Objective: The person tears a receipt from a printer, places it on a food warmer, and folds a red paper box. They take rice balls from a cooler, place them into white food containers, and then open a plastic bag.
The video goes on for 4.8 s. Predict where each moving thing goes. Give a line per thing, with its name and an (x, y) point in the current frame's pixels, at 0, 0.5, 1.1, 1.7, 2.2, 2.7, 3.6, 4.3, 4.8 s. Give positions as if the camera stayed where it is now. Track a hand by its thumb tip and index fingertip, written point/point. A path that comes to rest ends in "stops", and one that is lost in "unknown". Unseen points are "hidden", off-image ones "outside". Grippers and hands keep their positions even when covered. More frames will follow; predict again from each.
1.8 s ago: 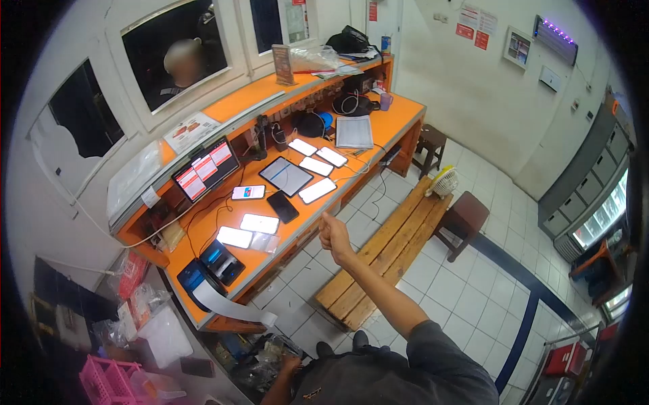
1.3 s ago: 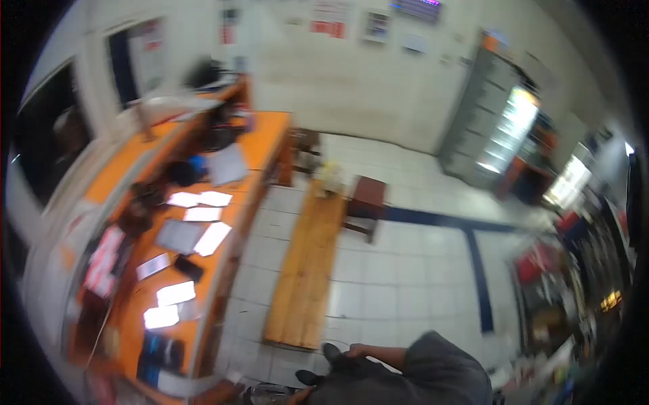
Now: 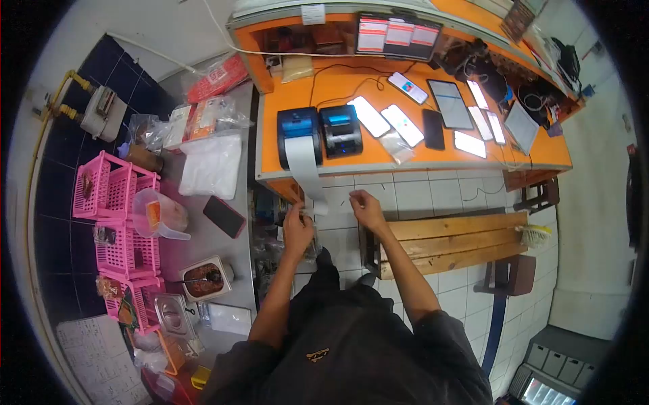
long white paper receipt: (305, 172) (301, 163) (304, 172) (329, 174) (338, 221) (294, 400) outside outside outside
left hand: (306, 214)/(303, 203) (286, 178)/(278, 157) (290, 157)/(272, 135) (307, 158)/(269, 134) (316, 227)/(309, 230) (278, 380)/(291, 362) outside unknown
right hand: (351, 196)/(352, 192) (303, 180)/(310, 176) (306, 190)/(304, 191) (351, 192)/(354, 197) (351, 225)/(348, 222) outside outside outside outside

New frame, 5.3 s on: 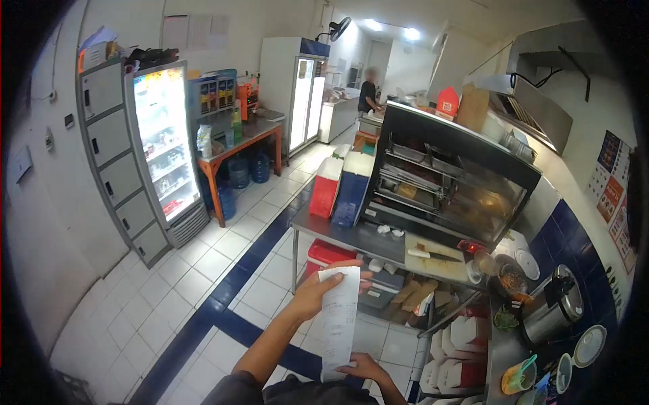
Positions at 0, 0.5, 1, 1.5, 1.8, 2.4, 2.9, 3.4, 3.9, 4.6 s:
long white paper receipt: (340, 322) (333, 257) (375, 250) (384, 247) (379, 252) (376, 255) (375, 257) (354, 283) (398, 218) (410, 141)
white receipt slip: hidden hidden hidden hidden hidden hidden hidden (377, 245) (410, 200) (409, 116)
left hand: (345, 272)/(359, 260) (328, 213)/(337, 219) (378, 225)/(378, 230) (389, 228)/(389, 222) (376, 250)/(385, 243) (374, 251)/(384, 245) (374, 254)/(385, 250) (370, 254)/(384, 249) (400, 194)/(411, 185) (400, 101)/(406, 93)
right hand: (338, 366)/(340, 360) (338, 290)/(334, 290) (374, 271)/(372, 272) (380, 270)/(379, 273) (376, 270)/(375, 273) (375, 277)/(373, 279) (376, 277)/(371, 279) (363, 283)/(362, 288) (419, 183)/(413, 188) (413, 108)/(409, 108)

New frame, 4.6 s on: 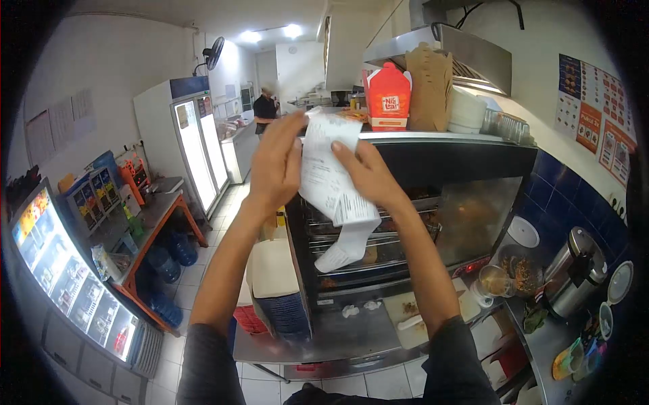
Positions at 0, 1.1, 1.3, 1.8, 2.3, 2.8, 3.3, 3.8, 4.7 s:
long white paper receipt: (352, 228) (371, 233) (374, 237) (413, 285) (392, 360) (377, 375) (368, 365) (356, 352) (352, 358)
white receipt slip: (327, 162) (330, 180) (330, 179) (330, 170) (309, 169) stops
left hand: (296, 144)/(302, 117) (312, 156)/(323, 144) (313, 153)/(322, 141) (309, 154)/(320, 142) (380, 344)/(383, 339) (383, 361)/(389, 362) (365, 341)/(366, 337) (352, 348)/(361, 336) (346, 361)/(362, 349)
right hand: (333, 146)/(323, 147) (330, 164)/(327, 176) (338, 164)/(336, 179) (403, 225)/(402, 235) (392, 322)/(393, 323) (388, 353)/(394, 353) (378, 370)/(379, 370) (361, 364)/(362, 364) (366, 371)/(358, 374)

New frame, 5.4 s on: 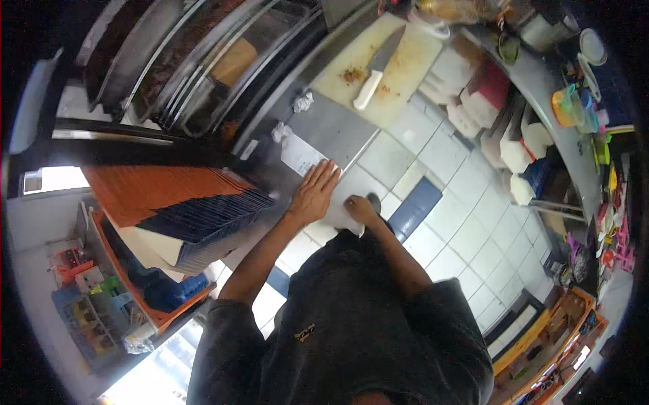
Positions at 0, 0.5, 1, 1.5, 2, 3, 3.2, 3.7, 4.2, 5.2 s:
long white paper receipt: (340, 213) (360, 100) hidden outside outside (338, 190) (336, 186) (336, 188) (361, 212) hidden
white receipt slip: (302, 157) (296, 88) hidden hidden hidden hidden hidden hidden hidden hidden
left hand: (331, 190)/(337, 166) (362, 169)/(371, 127) unknown
right hand: (342, 201)/(346, 200) (295, 72)/(302, 79) unknown

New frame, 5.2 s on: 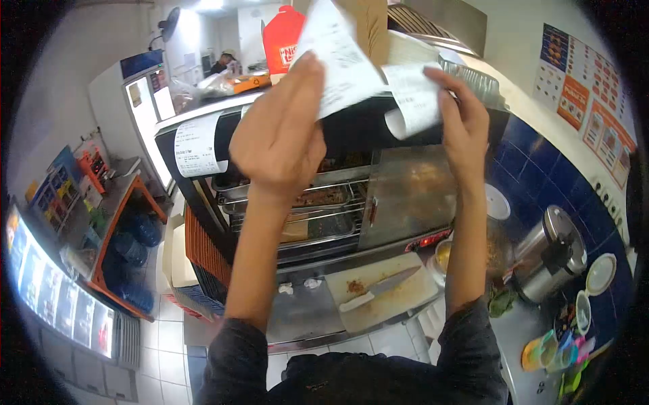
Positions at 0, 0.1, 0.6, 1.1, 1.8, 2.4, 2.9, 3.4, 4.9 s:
long white paper receipt: (414, 98) (401, 92) (396, 111) (396, 110) (398, 112) (404, 118) stops
white receipt slip: (337, 63) (351, 61) (357, 125) (356, 106) (356, 111) (354, 113) (352, 117) (354, 122) (358, 126)
left hand: (295, 100)/(321, 60) (329, 108)/(356, 80) (349, 163)/(359, 144) (355, 134)/(357, 99) (343, 105)/(353, 94) (342, 96)/(349, 93) (345, 98)/(352, 93) (348, 98)/(356, 92) (347, 104)/(356, 92)
right hand: (441, 91)/(428, 70) (422, 88)/(410, 70) (408, 107)/(407, 93) (410, 104)/(409, 95) (409, 102)/(409, 95) stops

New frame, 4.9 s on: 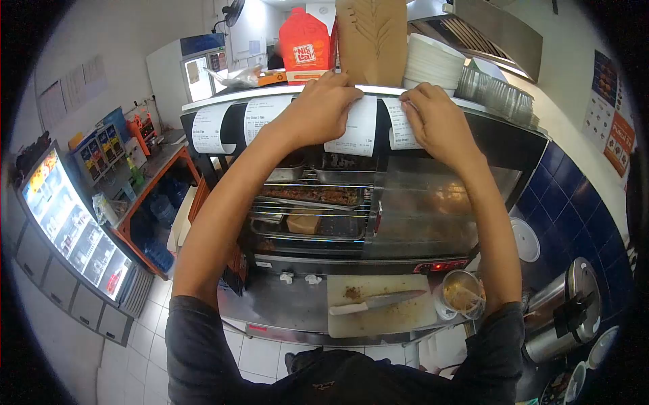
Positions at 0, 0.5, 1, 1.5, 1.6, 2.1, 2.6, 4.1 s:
long white paper receipt: (403, 124) (400, 124) (408, 123) (410, 124) (410, 123) (413, 122) (413, 122) (350, 107)
white receipt slip: (354, 127) (354, 127) (365, 124) (368, 126) (368, 124) (360, 121) (351, 119) (305, 112)
left hand: (343, 103)/(355, 92) (342, 100)/(356, 90) (341, 103)/(352, 91) (336, 98)/(346, 88) (336, 100)/(344, 90) (321, 102)/(333, 89) (316, 100)/(327, 91) (181, 216)/(168, 188)
right hand: (409, 102)/(410, 98) (409, 103)/(409, 98) (420, 103)/(415, 98) (426, 98)/(417, 95) (427, 99)/(418, 96) (431, 102)/(421, 99) (430, 104)/(421, 98) (225, 237)/(231, 211)

